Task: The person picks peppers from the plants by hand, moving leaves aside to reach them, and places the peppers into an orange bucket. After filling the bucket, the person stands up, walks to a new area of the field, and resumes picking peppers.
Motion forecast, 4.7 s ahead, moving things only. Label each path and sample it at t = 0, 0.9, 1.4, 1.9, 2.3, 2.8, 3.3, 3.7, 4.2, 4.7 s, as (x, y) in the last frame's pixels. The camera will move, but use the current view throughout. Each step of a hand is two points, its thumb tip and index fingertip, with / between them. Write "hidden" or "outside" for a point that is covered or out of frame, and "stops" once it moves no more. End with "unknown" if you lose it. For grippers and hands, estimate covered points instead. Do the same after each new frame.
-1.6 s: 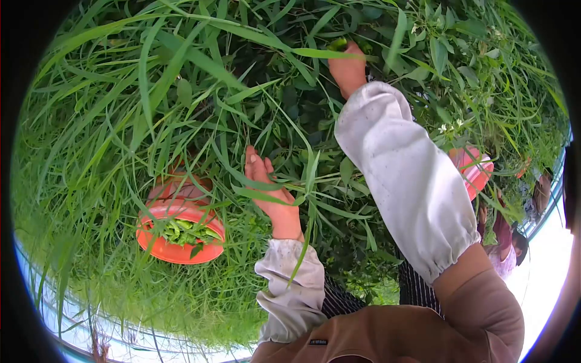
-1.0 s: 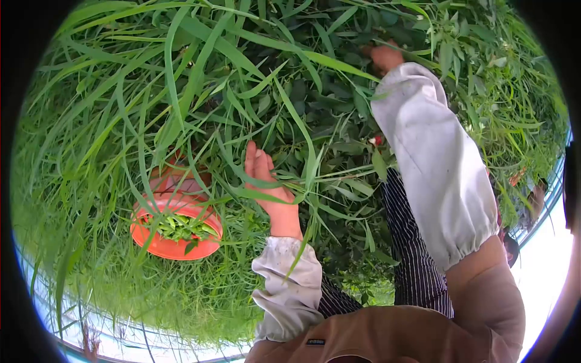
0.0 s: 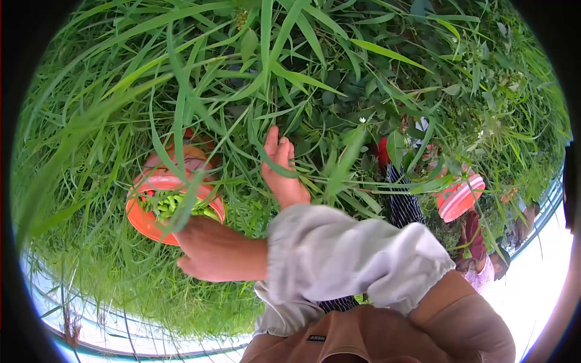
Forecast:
handful of green peppers: hidden hidden hidden hidden hidden hidden (299, 15) (299, 15) (313, 51) (326, 94)
clump of tall grass: (263, 100) (255, 90) (246, 93) (249, 89) (242, 90) (247, 93) (247, 80) (253, 78) (254, 86) (251, 89)
left hand: (278, 139)/(267, 129) (285, 148)/(269, 139) (293, 150)/(273, 136) (280, 131)/(257, 117) (277, 125)/(278, 122) (296, 124)/(283, 122) (300, 114)/(278, 94) (290, 101)/(288, 95) (286, 102)/(285, 99) (288, 104)/(286, 102)
right hand: (188, 247)/(180, 220) (251, 116)/(240, 105) (319, 4)/outside (279, 143)/(273, 128) (298, 141)/(290, 128) outside (295, 82)/(289, 68) (285, 111)/(282, 86) (316, 12)/(301, 5) (316, 74)/(315, 80)

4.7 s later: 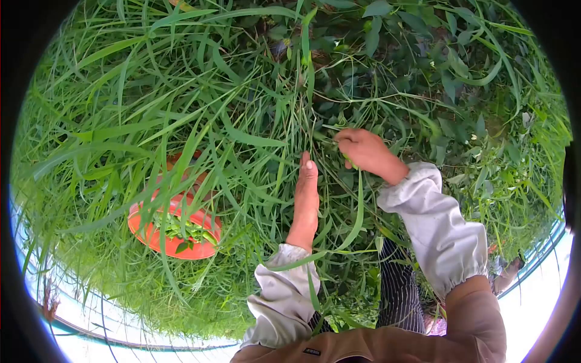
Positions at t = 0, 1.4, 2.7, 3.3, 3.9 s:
handful of green peppers: (350, 161) (290, 126) hidden (379, 168) (366, 174)
clump of tall grass: (280, 136) (274, 145) (286, 141) (276, 149) (248, 194)
left hand: (314, 163)/(309, 154) (312, 169)/(310, 160) (326, 184)/(307, 160) (332, 198)/(314, 172) (331, 219)/(328, 227)
right hand: (345, 139)/(342, 143) (292, 136)/(294, 125) (437, 81)/(437, 80) (368, 174)/(373, 162) (362, 148)/(360, 145)

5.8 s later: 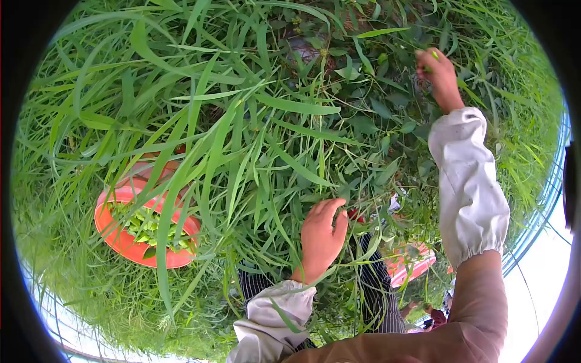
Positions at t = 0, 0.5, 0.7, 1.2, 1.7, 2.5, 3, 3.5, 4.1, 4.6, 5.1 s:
handful of green peppers: (432, 59) hidden hidden hidden hidden hidden (400, 18) (395, 49) (384, 96) (366, 135) (331, 229)
clump of tall grass: (259, 163) (259, 166) (259, 166) (259, 161) (261, 164) (256, 166) (255, 166) (257, 160) (256, 161) (258, 158) (249, 171)
left hand: (345, 214)/(342, 202) (346, 213)/(344, 200) (346, 212)/(343, 200) (348, 211)/(346, 198) (348, 208)/(346, 196) (352, 205)/(349, 194) (353, 207)/(350, 195) (357, 207)/(354, 195) (353, 208)/(350, 196) (352, 207)/(348, 194) (295, 190)/(323, 188)
right hand: (415, 50)/(418, 56) (382, 63)/(379, 58) (385, 61)/(383, 56) (393, 63)/(387, 56) (371, 59)/(370, 56) (368, 33)/(371, 32) (391, 20)/(389, 19) (363, 64)/(368, 58) (378, 96)/(381, 90) (364, 129)/(361, 119) (313, 240)/(314, 231)

